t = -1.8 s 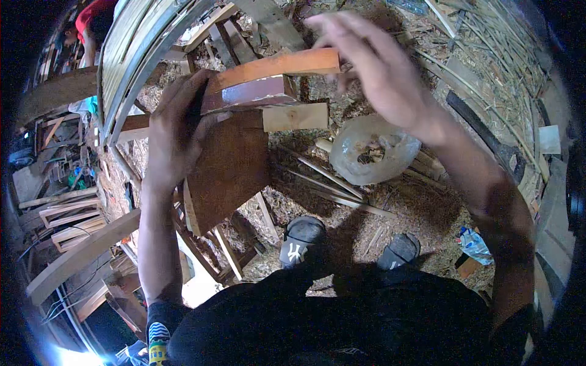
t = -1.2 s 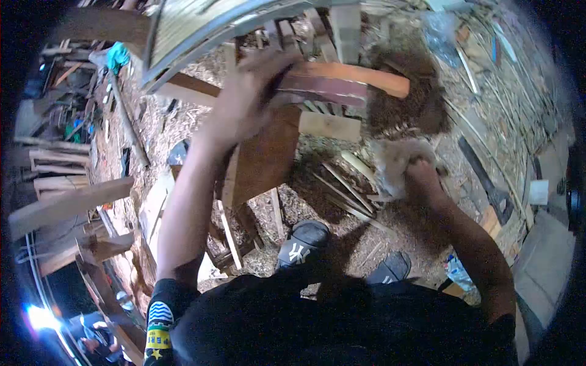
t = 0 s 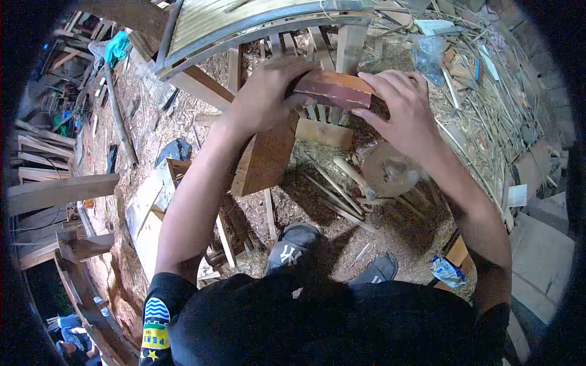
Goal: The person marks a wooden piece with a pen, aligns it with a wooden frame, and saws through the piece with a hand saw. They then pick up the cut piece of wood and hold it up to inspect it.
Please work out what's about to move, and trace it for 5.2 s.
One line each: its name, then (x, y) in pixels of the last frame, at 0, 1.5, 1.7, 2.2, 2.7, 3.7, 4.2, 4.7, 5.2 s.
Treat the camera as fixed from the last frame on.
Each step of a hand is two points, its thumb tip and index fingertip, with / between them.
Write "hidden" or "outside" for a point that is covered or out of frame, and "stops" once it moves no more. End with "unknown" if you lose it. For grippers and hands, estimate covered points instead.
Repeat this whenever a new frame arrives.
curved orange wooden strip: (334, 79) (322, 71) (331, 72) (331, 72) (332, 75) (322, 72) (332, 73) (322, 71) (319, 71)
purple pen: (197, 138) (197, 138) (197, 138) (197, 138) (197, 145) (226, 66) (309, 76) (303, 76) (303, 76)
left hand: (310, 95)/(318, 63) (178, 100)/(181, 91) (173, 115)/(171, 117) (194, 136)/(190, 138) (201, 138)/(193, 139) (217, 71)/(220, 66) (301, 77)/(306, 67) (293, 91)/(297, 56) (289, 92)/(293, 60)
right hand: (363, 110)/(366, 74) (355, 98)/(349, 66) (363, 98)/(356, 65) (365, 100)/(353, 65) (366, 100)/(353, 65) (355, 103)/(356, 72) stops

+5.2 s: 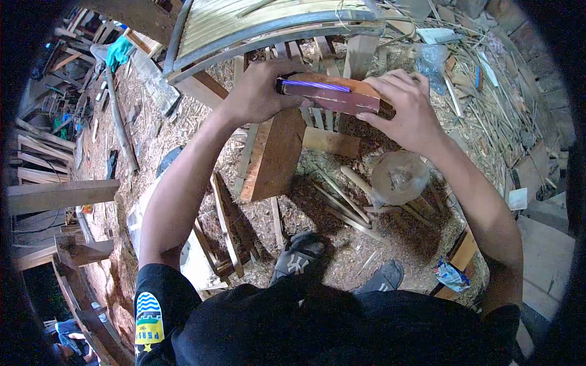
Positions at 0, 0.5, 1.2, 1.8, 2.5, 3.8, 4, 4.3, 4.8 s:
curved orange wooden strip: (334, 81) (323, 78) (359, 85) (366, 87) stops
purple pen: (316, 85) (314, 83) (464, 142) (406, 150) (390, 139) (386, 139) (381, 145) (387, 139) (384, 145)
left hand: (304, 101)/(307, 68) (303, 100)/(309, 70) (309, 100)/(320, 69) (314, 101)/(332, 71) stops
right hand: (368, 113)/(370, 81) (341, 84)/(343, 80) (451, 158)/(453, 145) (409, 149)/(417, 138) (391, 142)/(396, 128) (385, 142)/(389, 127) (384, 146)/(387, 132) (387, 144)/(389, 129) (385, 151)/(387, 137)

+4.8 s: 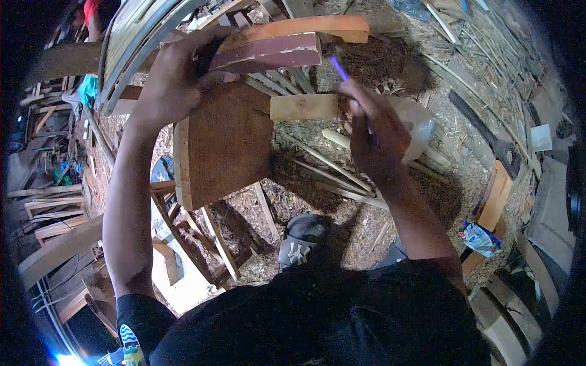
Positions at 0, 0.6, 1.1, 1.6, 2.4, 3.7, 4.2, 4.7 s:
curved orange wooden strip: (297, 26) (296, 27) (294, 27) (296, 28) (296, 27) (297, 28) (288, 30) (278, 22)
purple pen: (353, 94) (346, 88) (341, 91) (342, 91) (348, 92) (358, 112) (366, 173) (366, 173)
left hand: (230, 69)/(236, 28) (227, 69)/(232, 30) (233, 70)/(235, 30) (228, 74)/(230, 32) (232, 70)/(235, 29) (231, 69)/(234, 26) (222, 70)/(229, 27) (215, 69)/(223, 24)
right hand: (353, 101)/(347, 81) (335, 97)/(333, 70) (338, 98)/(330, 71) (340, 100)/(333, 70) (348, 98)/(340, 71) (350, 107)/(353, 95) (363, 100)/(368, 88) (404, 11)/(403, 10)

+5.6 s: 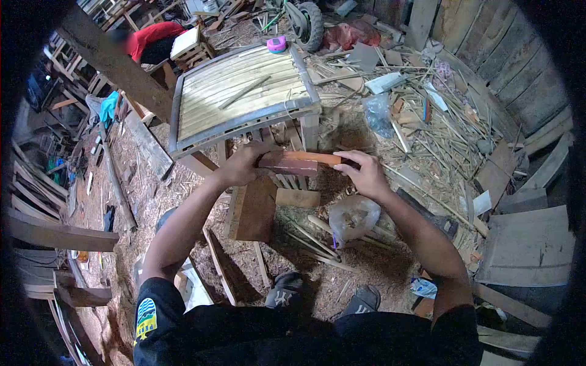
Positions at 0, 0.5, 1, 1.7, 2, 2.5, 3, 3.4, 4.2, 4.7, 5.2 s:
curved orange wooden strip: (304, 156) (305, 144) (317, 143) (318, 145) (320, 147) (323, 148) (354, 145) (400, 154) (387, 166) (397, 171) (429, 222)
dark hand saw: (427, 212) (427, 212) (427, 212) (427, 212) (427, 212) (427, 212) (427, 212) (427, 212) (416, 209) (431, 211) (470, 245)
left hand: (266, 171)/(279, 147) (277, 153)/(281, 129) (278, 149)/(285, 129) (283, 153)/(287, 134) (286, 154)/(290, 134) (290, 156)/(292, 135) (316, 149)/(319, 129) (370, 150)/(370, 134) (363, 150)/(362, 144) (371, 152)/(370, 146) (418, 204)/(415, 200)
right hand: (340, 164)/(338, 152) (349, 146)/(347, 138) (366, 142)/(358, 139) (368, 143)/(362, 141) (370, 143)/(363, 141) (372, 145)/(365, 144) (400, 151)/(396, 144) (440, 165)/(437, 158) (454, 229)/(453, 224) (456, 235)/(461, 230) (466, 267)/(463, 268)

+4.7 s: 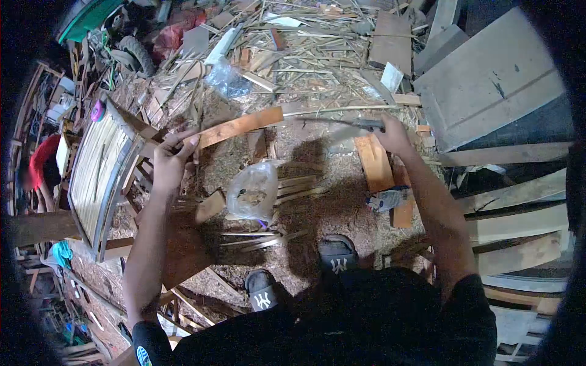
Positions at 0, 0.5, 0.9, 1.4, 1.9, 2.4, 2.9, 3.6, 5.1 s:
curved orange wooden strip: (239, 126) (331, 139) (307, 131) (288, 134) (307, 138) (314, 135) (310, 137) (317, 132) (315, 131)
dark hand saw: (341, 123) (412, 122) (399, 115) (395, 118) (392, 115) (396, 122) (399, 121) (351, 116) (340, 149)
wide orange wooden board: (375, 163) (375, 163) (375, 163) (338, 144) (337, 134) stops
left hand: (195, 137)/(196, 129) (299, 134)/(296, 132) (276, 131)/(276, 128) (256, 138)/(256, 136) (276, 139)/(276, 137) (283, 135)/(285, 135) (291, 139)/(283, 136) (307, 138)/(305, 130) (306, 138)/(304, 129)
right hand: (376, 128)/(378, 120) (416, 150)/(414, 153) (410, 141)/(422, 134) (347, 156)/(349, 124) (394, 136)/(403, 122) (408, 147)/(413, 145) (412, 140)/(411, 139) (373, 150)/(370, 154) (353, 200)/(358, 188)

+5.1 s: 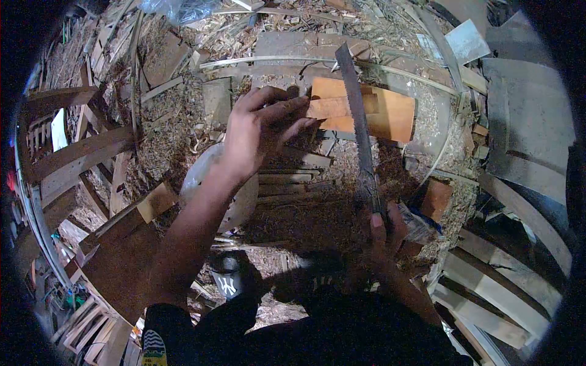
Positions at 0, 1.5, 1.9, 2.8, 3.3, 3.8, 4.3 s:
curved orange wooden strip: (325, 108) (325, 103) (320, 102) (283, 106) (46, 151) (61, 265) (69, 253)
dark hand saw: (361, 130) (359, 130) (359, 132) (400, 229) (400, 229) hidden hidden
left hand: (303, 119)/(302, 99) (310, 112)/(311, 91) (304, 112)/(293, 92) (218, 128)/(219, 102) (58, 255)/(50, 210) (57, 295)/(59, 280) (70, 275)/(68, 258)
right hand: (361, 224)/(373, 209) (360, 211)/(371, 196) (363, 212)/(381, 199) (372, 95)/(363, 85) unknown

